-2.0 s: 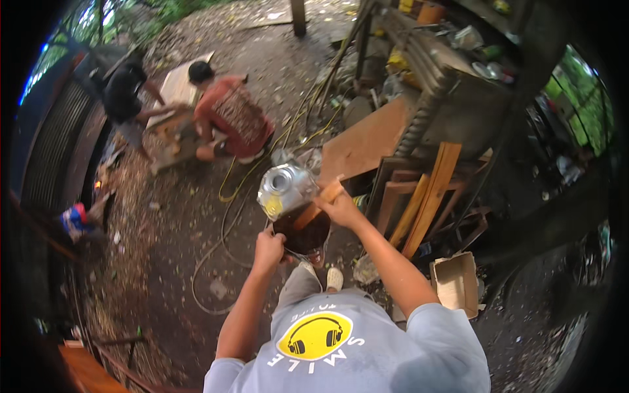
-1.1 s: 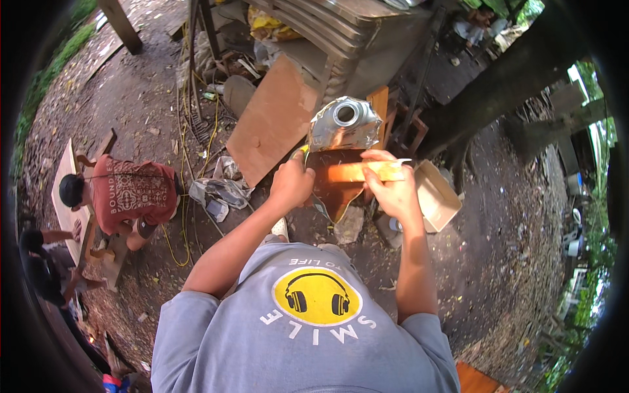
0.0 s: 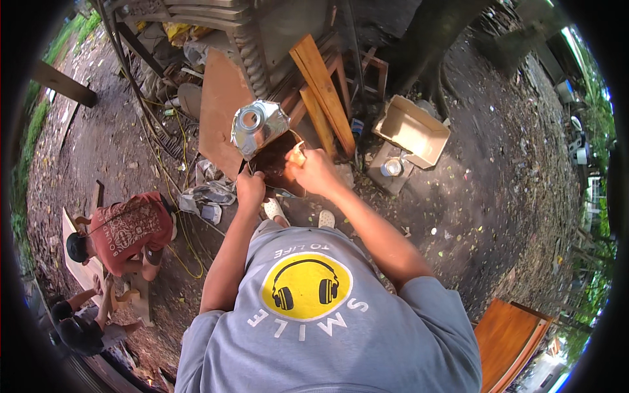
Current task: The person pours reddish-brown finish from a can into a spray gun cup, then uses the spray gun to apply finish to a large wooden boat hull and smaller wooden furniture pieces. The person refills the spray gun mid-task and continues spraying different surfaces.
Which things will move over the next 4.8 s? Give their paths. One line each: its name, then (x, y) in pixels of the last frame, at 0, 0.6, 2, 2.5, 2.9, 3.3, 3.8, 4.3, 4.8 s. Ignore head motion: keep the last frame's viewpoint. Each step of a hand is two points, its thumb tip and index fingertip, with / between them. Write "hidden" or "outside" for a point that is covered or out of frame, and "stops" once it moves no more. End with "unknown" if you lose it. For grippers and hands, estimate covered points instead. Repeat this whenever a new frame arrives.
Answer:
green and yellow cut-open metal can: (271, 155) (295, 156) hidden hidden (380, 173) (367, 129) (353, 52) (329, 28) (331, 23)
wooden stirring stick: (296, 156) (327, 133) hidden hidden (417, 207) (417, 153) (425, 71) (414, 48) (416, 60)
paint spray gun with cup: outside outside outside outside outside (186, 87) (244, 132) (253, 138) (254, 137)
left hand: (260, 173)/(257, 163) (277, 172)/(275, 162) outside outside (158, 11)/(161, 19) (176, 111)/(177, 117) (225, 152)/(221, 159) (230, 160)/(230, 161) (230, 157)/(229, 161)
right hand: (291, 162)/(292, 156) (321, 129)/(329, 116) unknown

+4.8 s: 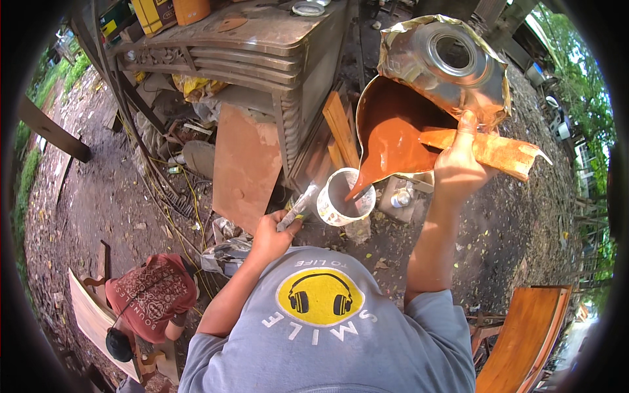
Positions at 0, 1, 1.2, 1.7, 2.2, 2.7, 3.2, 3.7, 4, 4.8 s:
green and yellow cut-open metal can: (418, 113) (418, 121) (420, 117) (395, 113) (413, 122) (412, 90) outside outside outside outside
wooden stirring stick: (480, 148) (481, 158) (481, 153) (462, 132) (477, 145) (476, 86) outside outside outside outside
paint spray gun with cup: (322, 201) (319, 206) (316, 208) (310, 209) (313, 209) (311, 206) (228, 134) (168, 165) (156, 172) (188, 164)
left hand: (299, 222)/(295, 225) (297, 226)/(292, 230) (293, 228)/(288, 233) (287, 235)/(283, 235) (292, 235)/(289, 233) (286, 230)/(281, 233) (222, 181)/(218, 193) (179, 200)/(180, 212) (170, 204)/(172, 208) (196, 197)/(196, 198)
right hand: (463, 112)/(472, 111) (464, 121)/(476, 115) (467, 120)/(481, 118) (445, 95)/(460, 94) (448, 99)/(458, 90) (447, 51)/(447, 43) outside outside outside (312, 16)/(335, 5)

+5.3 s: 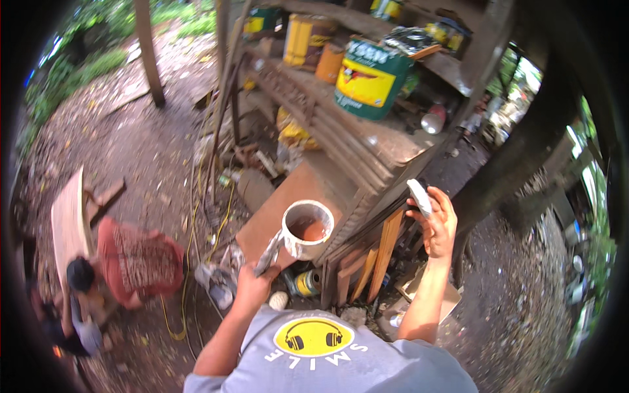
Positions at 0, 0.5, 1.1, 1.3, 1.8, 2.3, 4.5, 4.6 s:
paint spray gun with cup: (290, 238) (303, 321) outside outside outside outside (154, 378) (151, 375)
round spray cup lid: (420, 197) (449, 238) outside outside hidden hidden (138, 380) (136, 377)
long beige air hose: hidden (224, 368) (224, 368) (224, 368) (224, 368) (224, 368) (214, 292) (214, 294)
left hand: (277, 268)/(275, 274) (302, 349)/(301, 351) outside outside outside outside (160, 381)/(168, 377) (158, 379)/(166, 375)
right hand: (433, 212)/(433, 187) (463, 244)/(429, 219) outside outside unknown

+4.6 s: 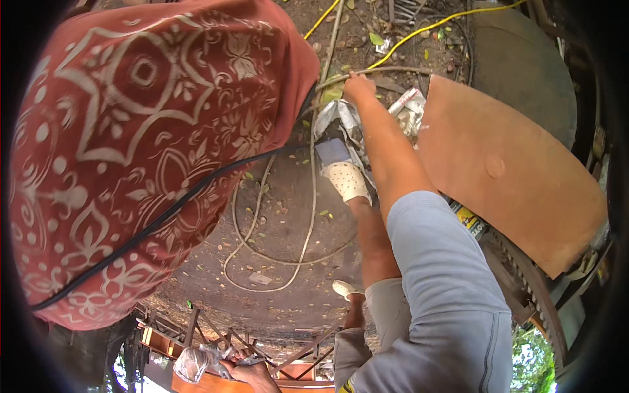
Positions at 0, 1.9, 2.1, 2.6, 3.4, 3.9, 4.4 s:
paint spray gun with cup: (208, 364) outside outside outside outside outside outside
round spray cup lid: (185, 366) outside outside outside outside outside outside
long beige air hose: (317, 147) outside (321, 386) outside (319, 389) (327, 389) (317, 382)
left hand: (217, 360)/(232, 359) outside outside outside outside outside outside
right hand: (349, 89)/(348, 85) outside outside outside outside outside outside

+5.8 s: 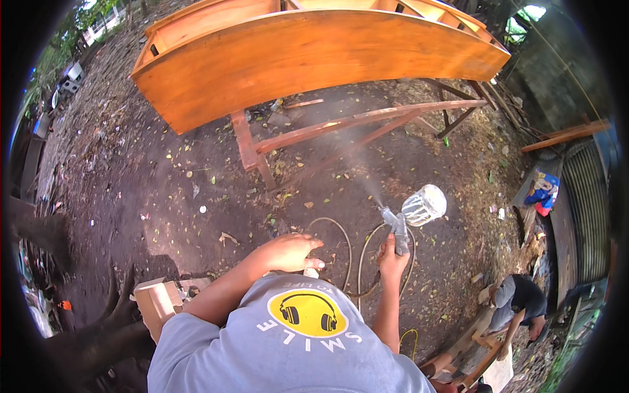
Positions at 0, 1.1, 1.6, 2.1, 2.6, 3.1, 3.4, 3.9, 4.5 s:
paint spray gun with cup: (406, 216) (365, 169) (256, 181) (345, 162) (433, 151) (342, 155) (264, 163) (382, 127) (415, 111)
round spray cup lid: (434, 199) (389, 143) (265, 148) (373, 140) (463, 140) (372, 128) (284, 130) (412, 104) (444, 91)
long beige air hose: (359, 263) (347, 253) (331, 236) (319, 242) (347, 228) (327, 227) (316, 223) (336, 221) (349, 203)
left hand: (321, 266)/(319, 243) (245, 289)/(239, 288) (223, 275)/(222, 277) (215, 262)/(211, 262) (227, 248)/(224, 252) (229, 251)/(225, 255) (221, 263)/(221, 263) (223, 254)/(224, 262) (226, 247)/(225, 255)
right hand: (390, 235)/(387, 242) (351, 195)/(356, 183) (258, 208)/(260, 192) (330, 187)/(339, 177) (414, 162)/(412, 164) (330, 181)/(330, 184) (265, 191)/(269, 173) (366, 147)/(372, 141) (396, 127)/(394, 129)

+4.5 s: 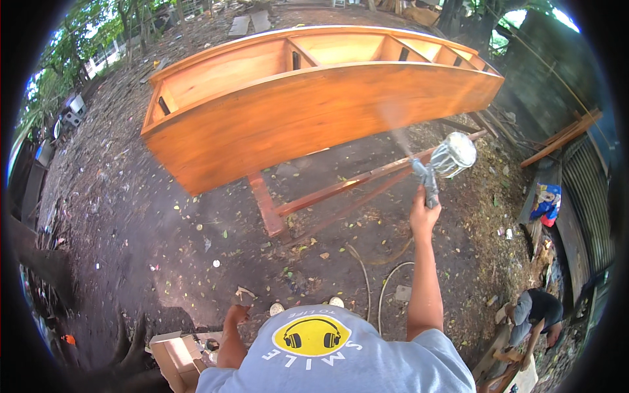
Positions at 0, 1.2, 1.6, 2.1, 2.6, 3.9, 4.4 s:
paint spray gun with cup: (436, 171) (394, 155) (457, 143) (434, 138) (278, 166) (496, 116) (509, 119)
round spray cup lid: (462, 148) (423, 124) (480, 124) (461, 114) (301, 121) (512, 102) (521, 110)
long beige air hose: (379, 265) (358, 259) (397, 234) (396, 227) (326, 254) (457, 195) (477, 168)
left hand: (248, 306)/(248, 314) (239, 268)/(236, 268) (275, 239)/(261, 222) (274, 242)/(263, 224) (274, 240)/(270, 225) (253, 237)/(248, 235) (333, 221)/(323, 218)
right hand: (419, 189)/(417, 189) (381, 179)/(383, 172) (443, 155)/(443, 154) (420, 156)/(418, 155) (279, 203)/(282, 179) (486, 126)/(483, 127) (501, 122)/(499, 124)

